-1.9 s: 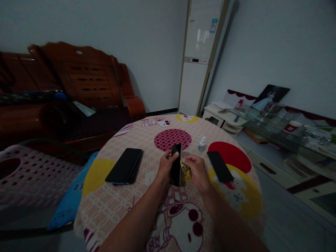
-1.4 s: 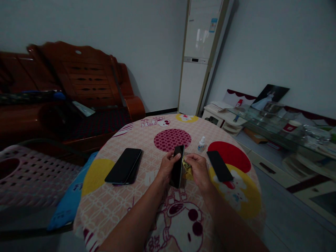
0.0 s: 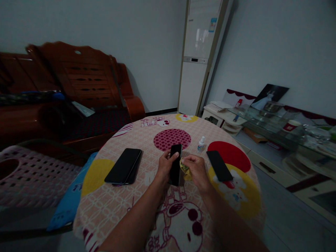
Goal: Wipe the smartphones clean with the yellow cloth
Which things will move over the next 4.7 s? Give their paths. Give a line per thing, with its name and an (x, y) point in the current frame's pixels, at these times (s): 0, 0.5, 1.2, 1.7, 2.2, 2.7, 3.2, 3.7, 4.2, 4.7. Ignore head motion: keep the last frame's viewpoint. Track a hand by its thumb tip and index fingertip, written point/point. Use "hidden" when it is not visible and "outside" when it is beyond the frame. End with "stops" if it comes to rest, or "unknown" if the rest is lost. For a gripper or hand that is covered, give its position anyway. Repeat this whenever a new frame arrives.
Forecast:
black smartphone: (175, 165) (177, 166) (177, 168) (176, 161) (172, 158) (170, 157) stops
left hand: (179, 154)/(176, 151) (181, 155)/(178, 152) (182, 156)/(180, 154) (177, 153)/(174, 154) (171, 153)/(173, 154) (169, 154)/(170, 152) (168, 154)/(170, 153) (166, 153)/(168, 153) (166, 153)/(167, 152) unknown

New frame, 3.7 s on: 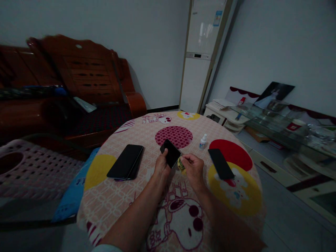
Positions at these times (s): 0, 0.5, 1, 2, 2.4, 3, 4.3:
yellow cloth: (181, 166) (180, 165) (180, 166) (177, 168) (177, 168) (177, 169) (173, 173)
right hand: (181, 158)/(180, 160) (181, 159)/(180, 160) (181, 159)/(179, 160) (178, 162)/(177, 164) (179, 162)/(177, 164) (178, 162)/(176, 164) (173, 166)/(172, 167)

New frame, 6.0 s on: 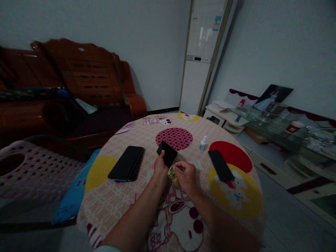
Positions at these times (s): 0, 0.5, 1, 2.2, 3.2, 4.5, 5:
black smartphone: (167, 154) (168, 154) (168, 154) (167, 152) (180, 160) (218, 160) (216, 158)
yellow cloth: (173, 175) (173, 176) (174, 178) (180, 175) hidden (192, 174) (192, 174)
left hand: (165, 151)/(168, 150) (165, 151)/(168, 150) (165, 150)/(169, 150) (166, 148)/(163, 146) (175, 154)/(182, 153) (177, 158)/(175, 152) (177, 159)/(175, 153)
right hand: (174, 167)/(172, 169) (174, 168)/(173, 168) (172, 169)/(174, 169) (181, 166)/(180, 166) (177, 174)/(187, 156) (216, 167)/(224, 157) (214, 165)/(220, 156)

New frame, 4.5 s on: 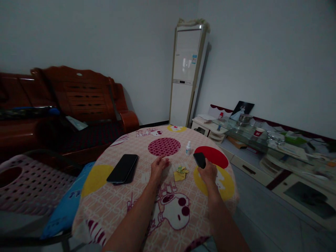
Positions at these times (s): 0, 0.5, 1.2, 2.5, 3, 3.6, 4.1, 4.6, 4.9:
left hand: (167, 160)/(165, 156) (167, 161)/(165, 157) (137, 165)/(134, 156) (140, 169)/(143, 160) (128, 165)/(126, 158) (126, 164)/(120, 166) (130, 164)/(122, 162) (132, 164)/(125, 162) (133, 164)/(124, 162)
right hand: (200, 167)/(206, 158) (199, 166)/(204, 158) (191, 169)/(189, 163) (188, 172)/(184, 168) (188, 171)/(184, 168) (178, 178)/(178, 168) stops

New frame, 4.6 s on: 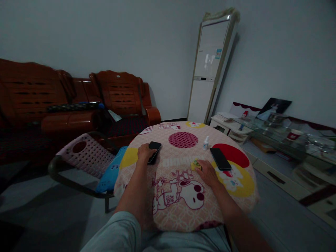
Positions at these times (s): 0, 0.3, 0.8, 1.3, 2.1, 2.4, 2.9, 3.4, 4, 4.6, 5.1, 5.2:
yellow cloth: (195, 166) (195, 166) (195, 166) (194, 166) (197, 154) (194, 156) (193, 155) (199, 152) (197, 151) (195, 151) (192, 153) (188, 157)
black smartphone: (152, 153) (152, 152) (153, 152) (166, 151) (187, 158) (187, 161) (187, 161) (187, 162) (190, 165) (189, 165) (188, 162) (187, 161)
left hand: (155, 149)/(150, 147) (156, 150)/(150, 147) (157, 150)/(148, 147) (166, 149)/(164, 145) (183, 152)/(191, 154) (180, 153)/(191, 157) (181, 153)/(189, 156) (182, 153)/(192, 156) (189, 156)/(194, 158) (187, 155)/(193, 158) (184, 154)/(193, 158) (182, 153)/(192, 157)
right hand: (196, 168)/(195, 160) (196, 168)/(195, 161) (194, 169)/(193, 160) (195, 167)/(190, 163) (198, 154)/(197, 150) (196, 156)/(195, 153) (195, 157)/(194, 153) (200, 154)/(199, 151) (199, 153)/(196, 149) (198, 153)/(194, 149) (195, 156)/(190, 152) (192, 158)/(186, 154)

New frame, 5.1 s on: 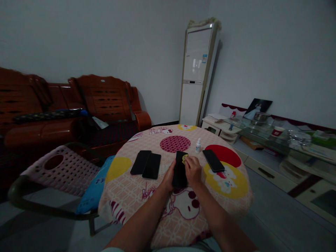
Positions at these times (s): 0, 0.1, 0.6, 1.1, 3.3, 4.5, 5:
yellow cloth: (185, 159) (181, 163) (180, 160) (172, 173) (167, 174) (186, 158) (178, 164)
right hand: (187, 161)/(182, 158) (184, 165)/(179, 161) (183, 163)/(177, 159) (175, 175)/(169, 174) (170, 178)/(163, 176) (189, 159)/(184, 155) (182, 167)/(175, 165)

